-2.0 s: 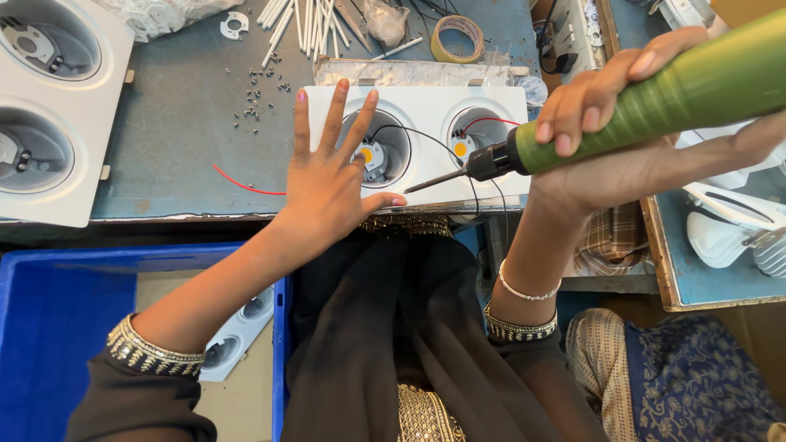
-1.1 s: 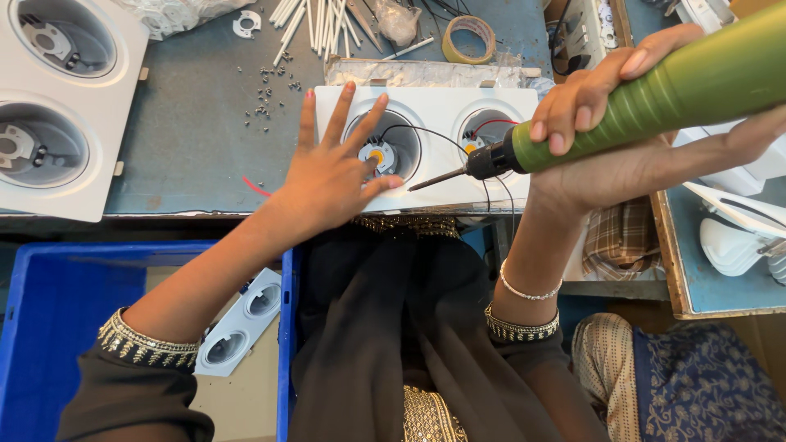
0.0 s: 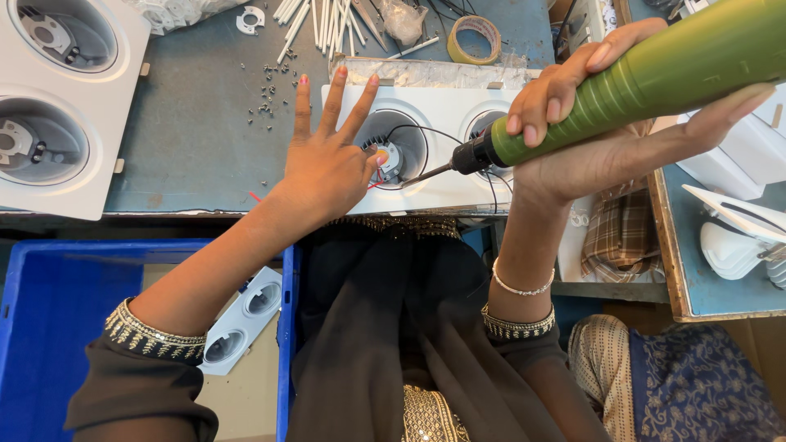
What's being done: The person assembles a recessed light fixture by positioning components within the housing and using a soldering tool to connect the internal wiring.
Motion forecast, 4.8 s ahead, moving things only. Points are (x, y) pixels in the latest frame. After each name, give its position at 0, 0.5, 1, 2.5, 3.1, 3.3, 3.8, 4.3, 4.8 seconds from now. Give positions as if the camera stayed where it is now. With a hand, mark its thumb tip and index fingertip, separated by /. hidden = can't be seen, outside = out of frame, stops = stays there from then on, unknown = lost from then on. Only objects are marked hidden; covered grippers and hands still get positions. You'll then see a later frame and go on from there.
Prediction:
green electric screwdriver: (620, 88) (576, 73) (562, 60) (461, 52) (509, 44) (516, 49) (518, 89) (483, 56) (697, 91)
white twin light fixture with wired LEDs: (442, 147) (442, 147) (442, 147) (436, 189) (441, 176) (441, 171) (442, 155) (446, 174) (472, 173)
left hand: (386, 159)/(370, 155) (380, 158)/(352, 160) (380, 156)/(351, 159) (351, 130)/(359, 114) (347, 131)/(355, 119) (347, 131)/(355, 120) (349, 129)/(356, 115) (353, 130)/(353, 116) (355, 146)/(352, 122)
right hand: (773, 136)/(591, 80) (612, 126)/(505, 74) (585, 115)/(484, 73) (513, 93)/(426, 62) (563, 83)/(475, 53) (563, 101)/(470, 64) (543, 152)/(442, 97) (587, 58)/(475, 50) outside/(736, 77)

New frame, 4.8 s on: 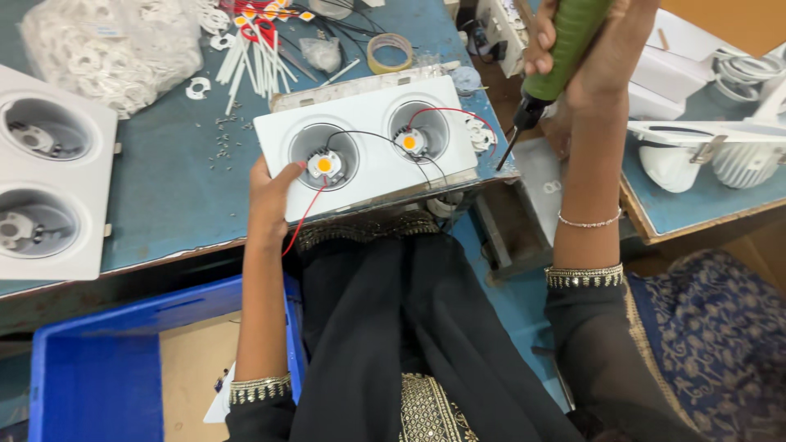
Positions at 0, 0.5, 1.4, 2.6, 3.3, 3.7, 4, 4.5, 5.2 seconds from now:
green electric screwdriver: (565, 47) (557, 22) stops
white twin light fixture with wired LEDs: (366, 145) (362, 160) (347, 122) (333, 159) (320, 150) (320, 149) (323, 154) (322, 153) (338, 144)
left hand: (302, 164)/(297, 147) (299, 178)/(295, 156) (359, 222)/(320, 158) (375, 217)/(362, 189) (351, 187)/(342, 164) (338, 180)/(331, 160) (347, 180)/(344, 165) (325, 206)/(332, 220) (374, 117)/(364, 106)
right hand: outside/(563, 26) (501, 175)/(487, 179) (372, 68)/(364, 84) (363, 142)/(335, 115) (375, 137)/(337, 107) (373, 141)/(328, 98) (370, 135)/(321, 99) (424, 115)/(432, 113) (418, 80)/(435, 100)

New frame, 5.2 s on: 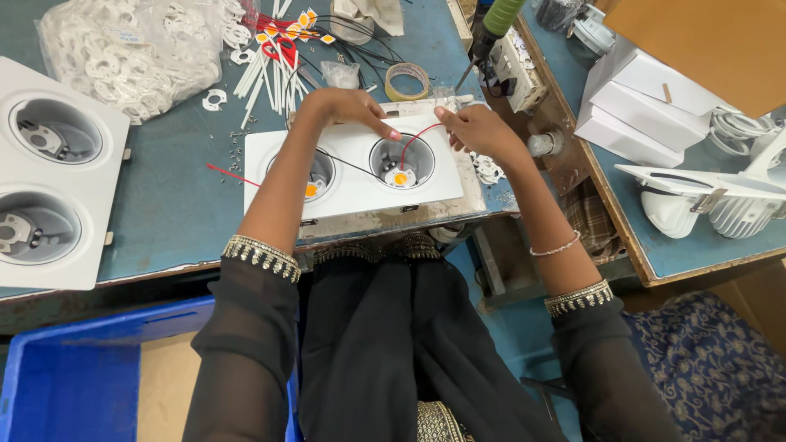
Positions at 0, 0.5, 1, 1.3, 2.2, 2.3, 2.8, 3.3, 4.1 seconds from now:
left hand: (393, 140)/(381, 128) (393, 140)/(381, 130) (389, 133)/(381, 131) (387, 133)/(380, 132) (373, 130)/(372, 136) (359, 128)/(355, 130) (304, 45)/(295, 36) (372, 85)/(361, 119) (357, 117)/(353, 123)
right hand: (439, 108)/(452, 128) (423, 103)/(416, 92) (407, 161)/(413, 162) (402, 163)/(411, 162) (382, 158)/(393, 155) (373, 150)/(383, 148) (409, 106)/(404, 121) (410, 146)/(415, 158) (408, 137)/(412, 140)

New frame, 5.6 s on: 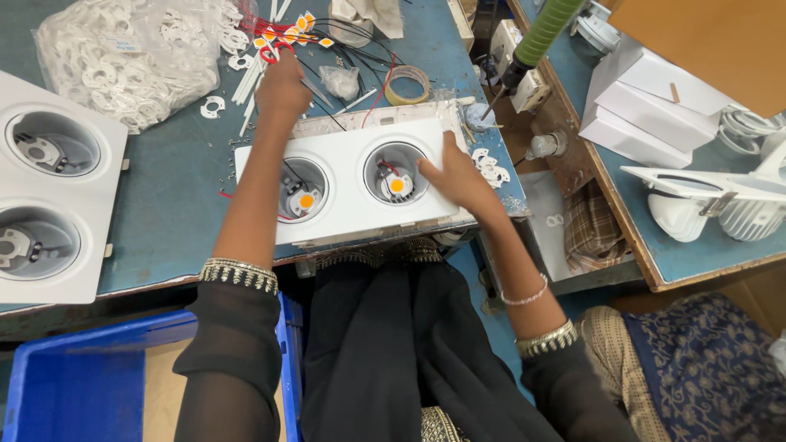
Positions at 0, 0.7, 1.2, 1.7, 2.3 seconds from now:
thin white sleeve tube: hidden hidden hidden (316, 21) (448, 89)
left hand: (300, 92)/(292, 70) (299, 94)/(278, 85) (300, 101)/(282, 97) (321, 37)/(310, 44) (373, 114)/(349, 122)
right hand: (419, 163)/(441, 139) (466, 160)/(460, 169) (480, 165)/(474, 169) (475, 132)/(470, 126) (425, 115)/(421, 121)

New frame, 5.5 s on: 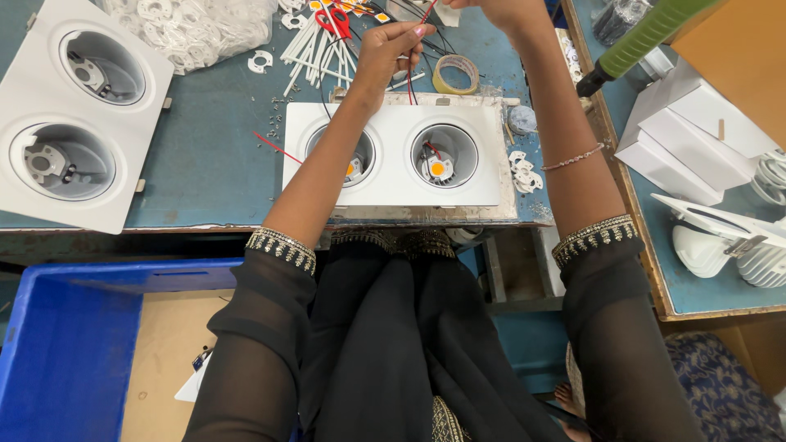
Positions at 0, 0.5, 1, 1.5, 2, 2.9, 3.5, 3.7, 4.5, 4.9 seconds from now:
thin white sleeve tube: hidden hidden (438, 6) (431, 10) (441, 2) (417, 74) (416, 80) (393, 96) (424, 69) (397, 92)
left hand: (421, 29)/(432, 30) (421, 30)/(432, 31) (423, 32)/(433, 33) (424, 30)/(424, 37) (425, 30)/(426, 34) (395, 77)/(381, 59) (396, 80)/(380, 64) (395, 79)/(382, 62) (395, 74)/(385, 63) (398, 68)/(377, 59)

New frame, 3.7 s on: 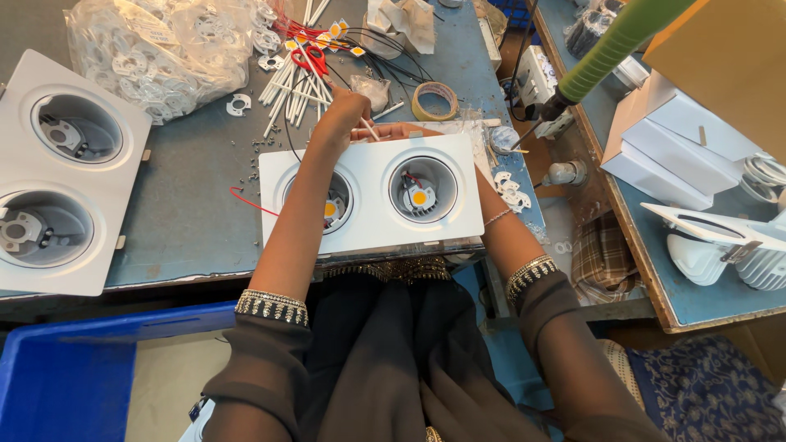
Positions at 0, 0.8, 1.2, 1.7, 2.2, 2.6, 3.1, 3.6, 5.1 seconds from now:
green electric screwdriver: (608, 52) (608, 52) (608, 52) (598, 81) (654, 126) (509, 93) (505, 90) (492, 104) (466, 84)
thin white sleeve tube: (367, 126) (393, 101) (371, 123) (369, 116) stops
left hand: (367, 111)/(354, 94) (367, 106)/(357, 95) (370, 100)/(349, 92) stops
right hand: (383, 146)/(379, 151) (399, 133)/(395, 147) (476, 117)/(473, 124) (656, 62)/(630, 39) (772, 111)/(650, 75) (582, 88)/(498, 64) (535, 111)/(481, 87) (498, 142)/(460, 102) (479, 109)/(440, 83)

